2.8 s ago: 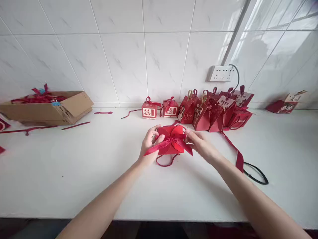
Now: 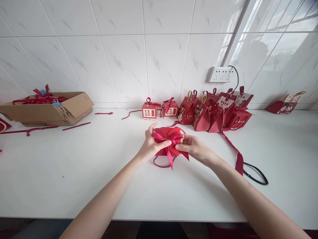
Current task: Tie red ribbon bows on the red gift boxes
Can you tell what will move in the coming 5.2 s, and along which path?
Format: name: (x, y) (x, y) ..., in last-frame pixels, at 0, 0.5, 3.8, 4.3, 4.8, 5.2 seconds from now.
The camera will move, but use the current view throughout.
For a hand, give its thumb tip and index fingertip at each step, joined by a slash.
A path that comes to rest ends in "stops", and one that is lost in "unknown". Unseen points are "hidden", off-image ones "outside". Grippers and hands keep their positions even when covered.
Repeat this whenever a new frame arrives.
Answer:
small red gift box with white label, bow and cord loop: (170, 109) (170, 109) (170, 109) (166, 111) (167, 130) (170, 140)
left hand: (171, 142)/(159, 127) (171, 139)/(159, 130) (172, 156)/(177, 157) (171, 155)/(175, 155) (148, 130)/(149, 126) (168, 142)/(159, 124)
right hand: (175, 146)/(174, 143) (176, 158)/(186, 156) unknown

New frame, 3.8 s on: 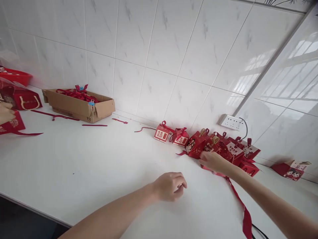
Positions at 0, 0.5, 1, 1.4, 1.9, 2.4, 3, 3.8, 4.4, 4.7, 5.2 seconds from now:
small red gift box with white label, bow and cord loop: (181, 138) (177, 137) (181, 158) (183, 170) (185, 168) (182, 164) (179, 141) (182, 141) stops
red double-happiness gift box with satin ribbon: (162, 133) (162, 133) (162, 133) (162, 133) (162, 133) (162, 133) (162, 133) (159, 135) (185, 174) (187, 174) (185, 171)
left hand: (180, 188)/(185, 190) (177, 185)/(181, 187) (163, 152)/(162, 148) (181, 171)/(174, 150) (180, 177)/(177, 149) (179, 168)/(177, 155) (167, 167)/(172, 164) (168, 168)/(171, 167) (180, 168)/(179, 154) (182, 183)/(181, 155) (179, 185)/(185, 158)

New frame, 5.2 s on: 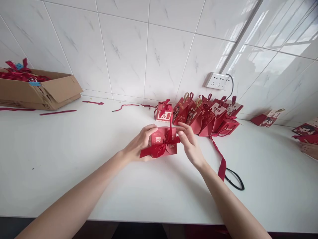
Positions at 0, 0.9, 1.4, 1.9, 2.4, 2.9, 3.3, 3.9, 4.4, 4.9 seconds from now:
left hand: (158, 155)/(158, 128) (157, 154)/(162, 133) (153, 135)/(157, 128) (142, 125)/(145, 128) (161, 149)/(155, 125) (161, 139)/(153, 144) (157, 138)/(154, 145) (152, 134)/(148, 142) (151, 133)/(146, 140) (152, 132)/(150, 136)
right hand: (180, 132)/(178, 124) (179, 131)/(176, 131) (174, 134)/(170, 132) (183, 126)/(180, 128) (177, 133)/(175, 123) (169, 138)/(173, 131) (177, 133)/(179, 139) (177, 134)/(176, 142) (177, 132)/(175, 137) (185, 129)/(187, 134)

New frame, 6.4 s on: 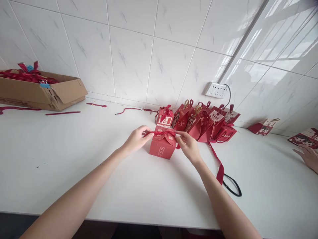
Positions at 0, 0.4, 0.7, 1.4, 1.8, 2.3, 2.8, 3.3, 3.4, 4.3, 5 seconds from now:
red double-happiness gift box with satin ribbon: (162, 143) (154, 156) (155, 158) (161, 162) (154, 158) (159, 156) stops
left hand: (154, 133)/(153, 135) (151, 128)/(152, 130) (152, 127)/(153, 130) (153, 128)/(154, 130) (149, 140)/(143, 142) (151, 157)/(138, 151) (149, 150)/(139, 157) (150, 136)/(145, 155) (151, 145)/(145, 155) (147, 154)/(136, 149) (148, 138)/(139, 155)
right hand: (175, 135)/(174, 134) (167, 155)/(171, 158) (174, 156)/(182, 161) (189, 171)/(199, 175) (171, 152)/(175, 165) (168, 155)/(173, 154) (174, 153)/(185, 157) (176, 146)/(182, 153) (175, 147)/(182, 153) (176, 152)/(184, 155) (180, 147)/(189, 155)

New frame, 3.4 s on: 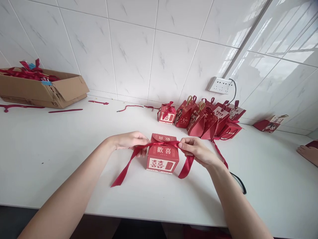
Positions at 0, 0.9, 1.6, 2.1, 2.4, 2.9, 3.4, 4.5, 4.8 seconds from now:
left hand: (153, 142)/(148, 152) (149, 151)/(139, 146) (150, 135)/(141, 152) (126, 115)/(122, 126) (151, 92)/(165, 97) (170, 96)/(174, 95) (153, 106)/(137, 116) (161, 148)/(151, 157) (160, 148)/(150, 159)
right hand: (178, 144)/(185, 150) (178, 149)/(187, 152) (182, 144)/(192, 152) (199, 142)/(194, 138) (187, 132)/(177, 123) (182, 91)/(184, 114) (217, 104)/(203, 139) (172, 151)/(180, 144) (180, 153)/(187, 147)

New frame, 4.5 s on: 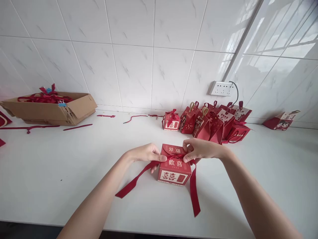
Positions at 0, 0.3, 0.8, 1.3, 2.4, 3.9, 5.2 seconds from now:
red double-happiness gift box with satin ribbon: (174, 165) (175, 167) (181, 172) (182, 170) (183, 174) (185, 179) (183, 169)
left hand: (169, 159)/(160, 169) (169, 160)/(160, 171) (172, 170)/(155, 169) (167, 161)/(157, 164) (165, 168)/(154, 165) (173, 164)/(171, 167) (184, 147)/(182, 147)
right hand: (181, 162)/(187, 153) (189, 163)/(195, 156) (192, 164)/(203, 167) (195, 153)/(206, 160) (202, 160)/(209, 165) (182, 155)/(185, 151) (184, 148)/(183, 151)

